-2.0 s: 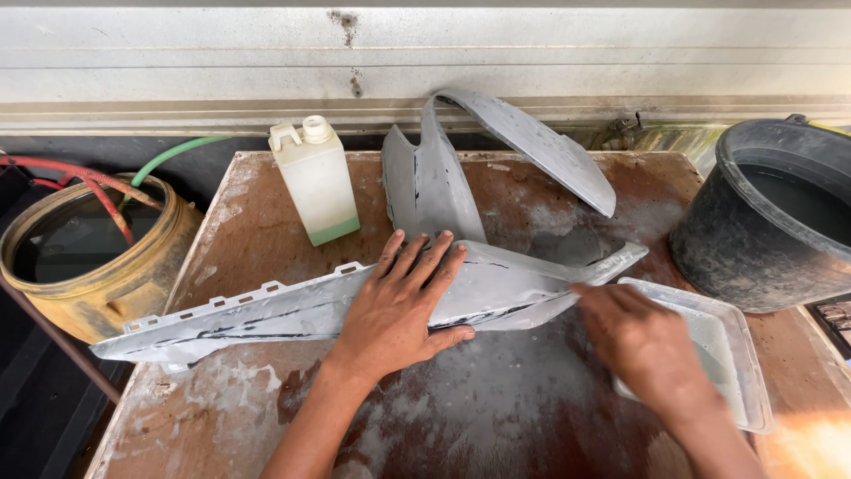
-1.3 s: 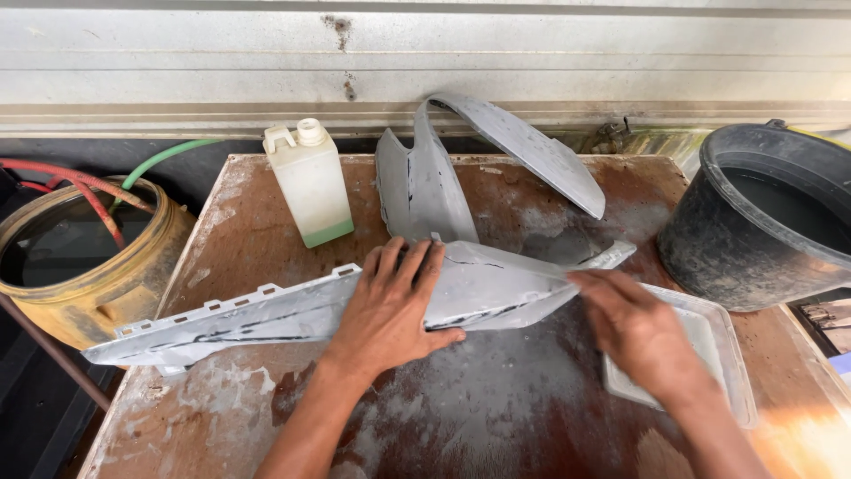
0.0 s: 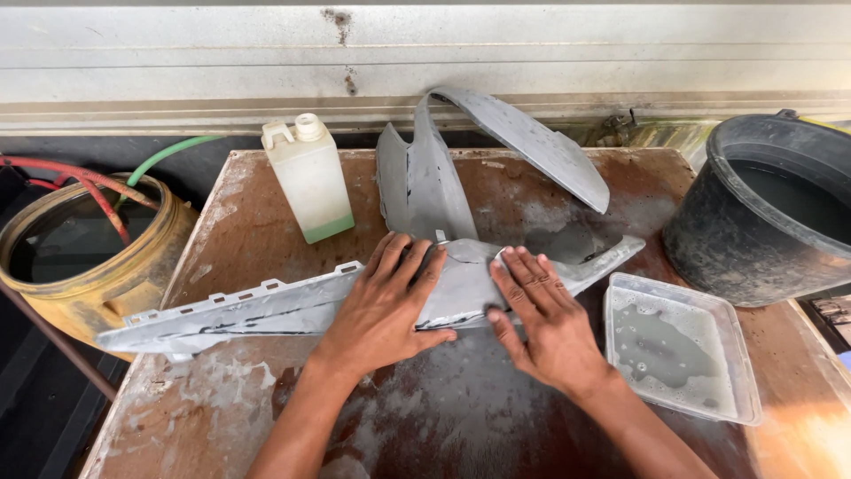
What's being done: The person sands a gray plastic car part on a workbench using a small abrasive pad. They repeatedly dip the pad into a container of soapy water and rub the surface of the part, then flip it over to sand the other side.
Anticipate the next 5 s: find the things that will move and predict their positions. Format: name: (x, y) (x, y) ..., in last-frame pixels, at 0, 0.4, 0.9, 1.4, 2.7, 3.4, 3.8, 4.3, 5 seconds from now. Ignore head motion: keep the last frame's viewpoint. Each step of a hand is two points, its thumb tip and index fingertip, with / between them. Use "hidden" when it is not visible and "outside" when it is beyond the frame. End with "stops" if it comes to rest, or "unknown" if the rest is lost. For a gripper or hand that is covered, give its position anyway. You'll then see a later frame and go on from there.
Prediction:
long gray plastic fairing panel with edge tabs: (372, 295) (373, 300) (377, 301) (371, 312) (365, 338) (363, 340) (346, 301) (410, 143) (563, 146)
small abrasive sanding pad: (505, 258) (531, 268) (519, 272) (488, 273) (535, 304) (542, 305) hidden hidden hidden
left hand: (454, 341)/(436, 250) (434, 341)/(429, 238) (463, 340)/(443, 247) (487, 349)/(437, 261) (450, 367)/(442, 287) (447, 366)/(435, 290) (397, 314)/(420, 264) (470, 296)/(402, 230) (455, 297)/(446, 240)
right hand: (491, 315)/(496, 263) (522, 327)/(525, 270) (506, 345)/(506, 278) (481, 345)/(484, 277) (523, 369)/(530, 311) (535, 353)/(536, 309) (520, 321)/(511, 295) (519, 291)/(521, 265) (519, 229)/(519, 233)

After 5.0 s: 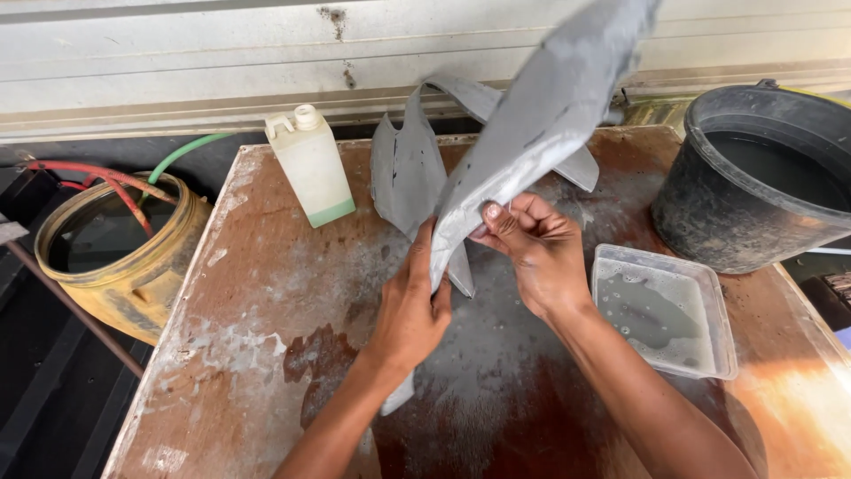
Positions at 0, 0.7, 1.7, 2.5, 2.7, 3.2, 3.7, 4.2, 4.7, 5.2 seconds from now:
long gray plastic fairing panel with edge tabs: (532, 126) (490, 191) (533, 218) (543, 220) stops
small abrasive sanding pad: hidden hidden (534, 236) (529, 239) (485, 269) (539, 233) (510, 251) (484, 267) (530, 238) (501, 256)
left hand: (441, 276)/(430, 221) (354, 304)/(382, 232) (425, 325)/(439, 259) (438, 344)/(458, 278) (436, 346)/(453, 282) (429, 360)/(438, 279) (456, 331)/(439, 280) (447, 333)/(438, 279) (462, 341)/(447, 290) (472, 347)/(449, 292)
right hand: (490, 206)/(492, 209) (626, 294)/(620, 282) (543, 256)/(524, 239) (538, 282)/(521, 241) (516, 302)/(476, 273) (549, 279)/(532, 235) (520, 296)/(501, 256) (494, 317)/(478, 273) (534, 290)/(524, 243) (510, 306)/(493, 262)

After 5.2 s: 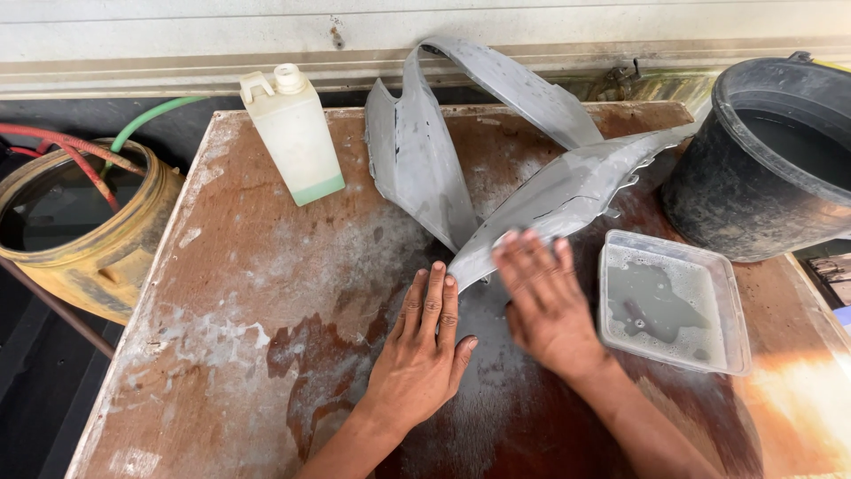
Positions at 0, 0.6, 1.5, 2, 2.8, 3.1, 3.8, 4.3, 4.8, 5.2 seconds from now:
small abrasive sanding pad: (507, 242) (527, 230) (514, 242) (517, 237) (529, 233) (495, 257) (495, 261) (533, 241) (565, 222) (544, 233)
left hand: (475, 340)/(450, 281) (472, 341)/(450, 284) (492, 366)/(463, 290) (487, 355)/(464, 289) (486, 356)/(463, 290) (485, 355)/(461, 290) (486, 356)/(463, 292) (484, 353)/(463, 292) (476, 350)/(462, 289) (422, 348)/(455, 280)
right hand: (514, 296)/(499, 250) (533, 284)/(519, 239) (520, 296)/(504, 254) (532, 283)/(508, 242) (551, 281)/(519, 238) (517, 300)/(484, 269) (512, 313)/(482, 273) (540, 283)/(520, 247) (562, 270)/(552, 224) (541, 285)/(535, 237)

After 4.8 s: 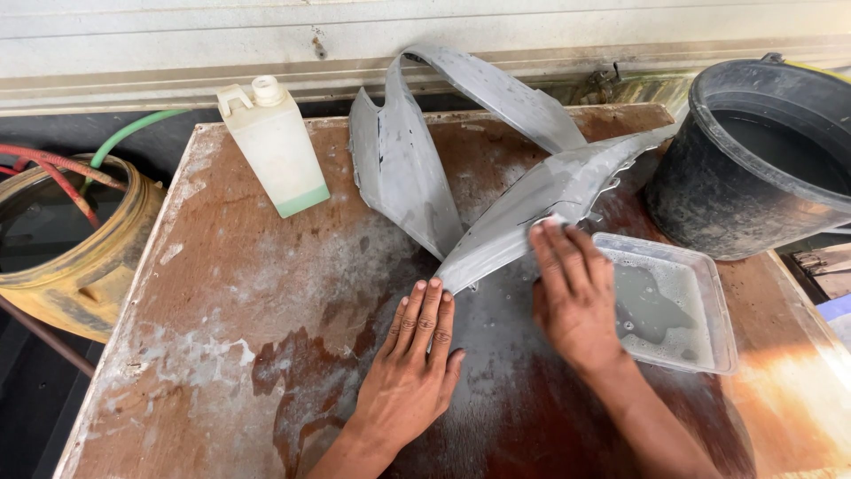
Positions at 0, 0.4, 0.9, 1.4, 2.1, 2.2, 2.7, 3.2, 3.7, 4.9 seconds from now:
small abrasive sanding pad: (548, 225) (527, 236) (499, 243) (554, 208) (534, 224) (503, 248) (547, 209) (547, 208) (528, 220) (523, 227)
left hand: (463, 355)/(447, 295) (410, 355)/(440, 286) (413, 354)/(439, 287) (474, 360)/(445, 297) (472, 359)/(445, 297) (472, 358)/(445, 296) (473, 359)/(445, 297) (478, 355)/(448, 296) stops
right hand: (547, 272)/(534, 227) (527, 288)/(518, 240) (514, 296)/(488, 254) (557, 265)/(543, 211) (542, 276)/(519, 234) (518, 288)/(494, 257) (559, 258)/(539, 211) (550, 274)/(537, 214) (547, 275)/(521, 222) (551, 274)/(514, 224)

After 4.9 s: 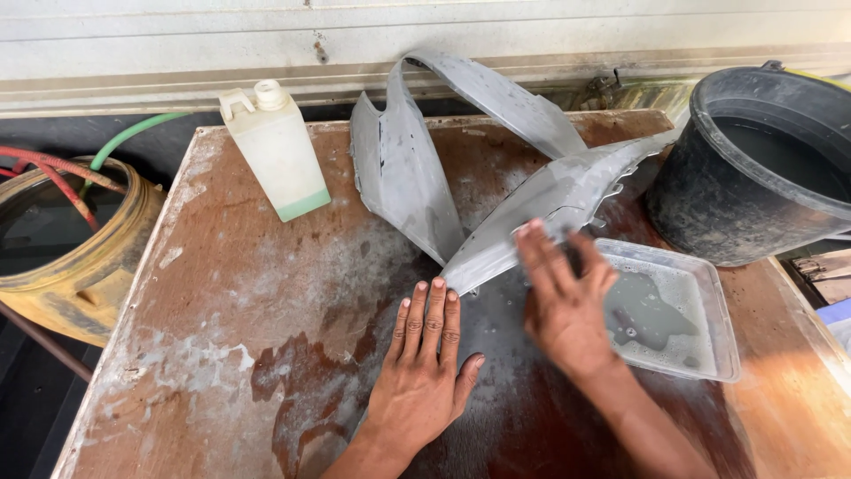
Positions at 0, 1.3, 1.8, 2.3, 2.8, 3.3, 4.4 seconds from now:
small abrasive sanding pad: (525, 233) (537, 233) (513, 238) (540, 221) (515, 238) (516, 240) (502, 252)
left hand: (483, 359)/(450, 296) (481, 360)/(452, 298) (476, 344)/(454, 298) (480, 334)/(460, 274) (485, 338)/(459, 276) stops
right hand: (552, 280)/(517, 230) (528, 265)/(536, 227) (518, 302)/(506, 245) (545, 280)/(525, 226) (535, 279)/(504, 243) (494, 305)/(507, 240) (513, 292)/(497, 257)

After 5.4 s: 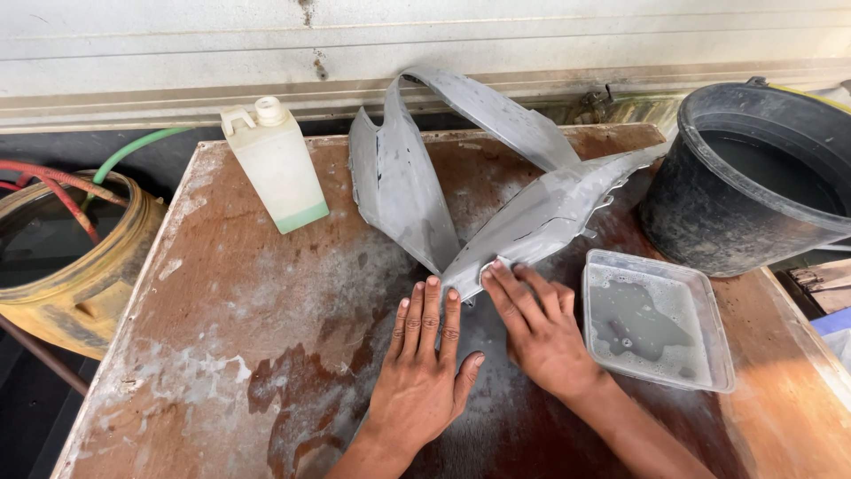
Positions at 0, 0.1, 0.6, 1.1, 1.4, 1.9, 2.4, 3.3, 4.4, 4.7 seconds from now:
small abrasive sanding pad: (493, 269) (511, 251) (516, 247) (505, 262) (501, 266) (526, 240) (495, 267) (492, 267) (514, 262) (512, 262)
right hand: (508, 317)/(488, 274) (545, 297)/(502, 254) (537, 302)/(508, 252) (503, 305)/(500, 265) (501, 307)/(496, 269) (519, 284)/(520, 241) (498, 310)/(486, 273) (497, 313)/(484, 276) (529, 295)/(508, 262) (538, 293)/(506, 260)

